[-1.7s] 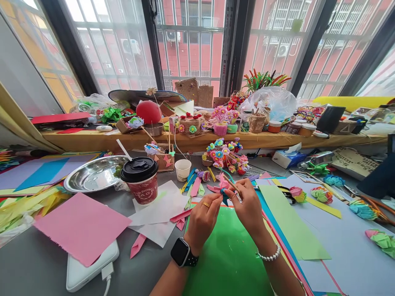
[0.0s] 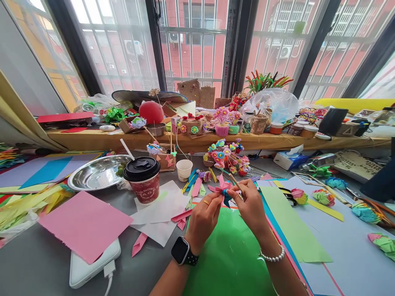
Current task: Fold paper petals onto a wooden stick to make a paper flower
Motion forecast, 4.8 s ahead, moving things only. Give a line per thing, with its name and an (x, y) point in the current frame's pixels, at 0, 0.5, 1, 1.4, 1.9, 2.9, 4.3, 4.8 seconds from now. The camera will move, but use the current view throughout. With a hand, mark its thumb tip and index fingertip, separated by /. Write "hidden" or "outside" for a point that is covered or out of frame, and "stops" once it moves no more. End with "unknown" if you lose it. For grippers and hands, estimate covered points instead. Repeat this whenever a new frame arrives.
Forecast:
pink and blue paper flower: (225, 193) (223, 190) (217, 193) (217, 193) (214, 195) (203, 187) (214, 191) (218, 196)
thin wooden stick: (237, 192) (236, 198) (231, 212) (226, 213) (226, 219) (238, 186) (241, 201) (251, 202)
left hand: (219, 203)/(225, 200) (219, 199)/(212, 180) (215, 196)/(216, 180) (214, 190)/(220, 197) (210, 190)/(216, 196) (193, 182)/(209, 187) (223, 201)/(220, 183) (218, 198)/(220, 194)
right hand: (229, 189)/(230, 191) (231, 193)/(227, 195) (222, 204)/(221, 205) (217, 204)/(216, 206) (214, 207)/(213, 209) (239, 192)/(232, 190) (223, 197)/(221, 197) (224, 196)/(221, 196)

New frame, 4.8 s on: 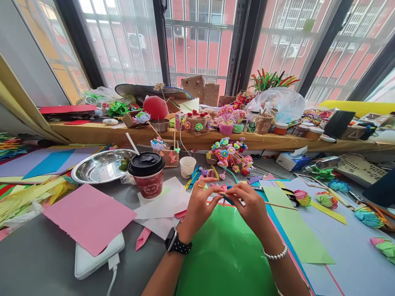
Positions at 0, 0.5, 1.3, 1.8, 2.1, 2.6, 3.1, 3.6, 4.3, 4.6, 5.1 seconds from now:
pink and blue paper flower: (222, 194) (221, 198) (224, 199) (226, 200) (226, 199) (226, 199) (224, 197) (215, 197) (212, 190) stops
thin wooden stick: (256, 201) (257, 202) (258, 212) (259, 218) (260, 218) (259, 218) (257, 212) (241, 203) (241, 200) (239, 201) (231, 200)
left hand: (222, 196)/(224, 192) (221, 197)/(223, 199) (223, 200)/(226, 201) (225, 203)/(228, 205) (226, 203)/(229, 204) (225, 202)/(227, 203) (225, 198)/(225, 191) (209, 182)/(218, 186) (212, 185)/(220, 186) (210, 183)/(219, 182) (212, 186)/(217, 182)
right hand: (229, 194)/(225, 194) (226, 198)/(225, 200) (226, 194)/(228, 202) (226, 201)/(229, 209) (228, 203)/(230, 210) (228, 199)/(229, 209) (226, 201)/(230, 208) (222, 202)/(224, 207) (221, 201)/(220, 204) stops

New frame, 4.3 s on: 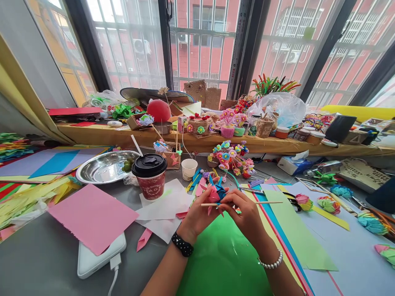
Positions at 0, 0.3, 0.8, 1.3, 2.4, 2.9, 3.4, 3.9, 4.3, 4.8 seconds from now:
pink and blue paper flower: (214, 192) (214, 192) (215, 194) (215, 198) (217, 202) (219, 189) (219, 186) (214, 187) (216, 191) (221, 192)
thin wooden stick: (242, 203) (240, 204) (233, 203) (232, 201) (240, 195) (244, 195) (244, 197) (237, 202) (237, 206) (235, 202)
left hand: (213, 187)/(221, 188) (211, 185)/(220, 184) (214, 188)/(218, 185) (216, 192)/(219, 190) (213, 189)/(222, 189) (213, 191)/(218, 183) (220, 198)/(213, 178) (216, 189)/(213, 189) (217, 188)/(213, 197) (226, 202)/(222, 189)
right hand: (222, 203)/(221, 206) (221, 205)/(221, 204) (223, 203)/(220, 204) (224, 203)/(222, 204) (233, 195)/(228, 185) (235, 192)/(236, 197) (235, 192)/(233, 191) (227, 201)/(224, 194) (227, 203)/(220, 197) (230, 196)/(225, 193)

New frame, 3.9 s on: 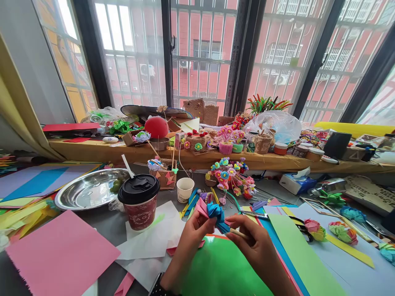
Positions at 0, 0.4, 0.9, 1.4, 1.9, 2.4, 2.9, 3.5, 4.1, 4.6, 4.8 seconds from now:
pink and blue paper flower: (213, 214) (215, 220) (222, 221) (224, 225) (223, 225) (222, 230) (224, 238) (226, 252) (225, 256) (225, 257) (224, 251)
thin wooden stick: (241, 234) (241, 240) (238, 233) (237, 231) (234, 232) (232, 232) (250, 239) (239, 239) (240, 244) (241, 245) (241, 241)
left hand: (216, 217)/(212, 216) (217, 216)/(211, 226) (228, 234)/(222, 217) (220, 242)/(228, 222) (221, 229)/(224, 222) (219, 232)/(223, 232) (221, 235)/(222, 237) (229, 245)/(223, 242) (227, 246)/(223, 240) (226, 242)/(224, 236) (227, 239)/(224, 233)
right hand: (228, 234)/(225, 223) (228, 235)/(220, 227) (232, 226)/(226, 221) (231, 227)/(225, 223) (229, 226)/(223, 223) (225, 231)/(222, 226) (225, 233)/(224, 229) (225, 239)/(229, 243) (226, 239)/(229, 243) (228, 239)/(229, 239) (229, 237)/(230, 236)

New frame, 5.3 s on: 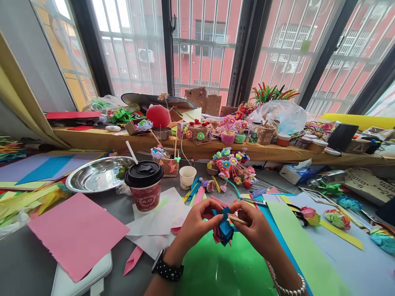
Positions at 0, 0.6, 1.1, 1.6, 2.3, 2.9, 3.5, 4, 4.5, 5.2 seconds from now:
pink and blue paper flower: (223, 227) (223, 226) (223, 219) (223, 222) (223, 225) (223, 225) (224, 220) (220, 219) (225, 216) (220, 207)
thin wooden stick: (239, 220) (236, 219) (234, 221) (236, 218) (238, 222) (234, 218) (244, 215) (249, 221) (241, 213) (245, 216)
left hand: (226, 216)/(223, 213) (225, 214)/(222, 212) (222, 210)/(220, 211) (222, 211)/(222, 210) (224, 217)/(220, 212) (222, 217)/(219, 215) (230, 223)/(227, 214) (230, 223)/(225, 214) (231, 228)/(226, 206) (221, 204)/(220, 195)
right hand: (229, 217)/(229, 217) (229, 216)/(228, 215) (230, 214)/(225, 212) (230, 215)/(225, 212) (230, 218)/(226, 214) (231, 219)/(224, 215) (235, 215)/(228, 204) (235, 214)/(227, 211) (237, 212)/(226, 205) (238, 213)/(228, 197)

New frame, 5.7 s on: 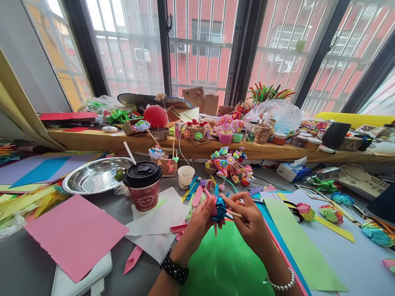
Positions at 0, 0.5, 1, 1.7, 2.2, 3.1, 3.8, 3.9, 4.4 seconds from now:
pink and blue paper flower: (217, 208) (217, 206) (213, 210) (219, 194) (213, 198) (212, 196) (222, 209) stops
thin wooden stick: (236, 215) (235, 213) (238, 214) (245, 212) (239, 219) (252, 215) (251, 217) stops
left hand: (214, 198)/(223, 203) (214, 198)/(221, 207) (215, 199)/(217, 203) (218, 207)/(213, 183) (208, 200)/(219, 198) (208, 194)/(215, 196) (219, 205)/(223, 208) (220, 205)/(222, 209) (219, 203)/(219, 209)
right hand: (233, 212)/(221, 196) (233, 213)/(220, 194) (232, 213)/(220, 202) (235, 202)/(234, 205) (226, 214)/(226, 212) (231, 212)/(230, 214) (227, 220)/(229, 220) (227, 220)/(229, 220) (223, 223)/(226, 219)

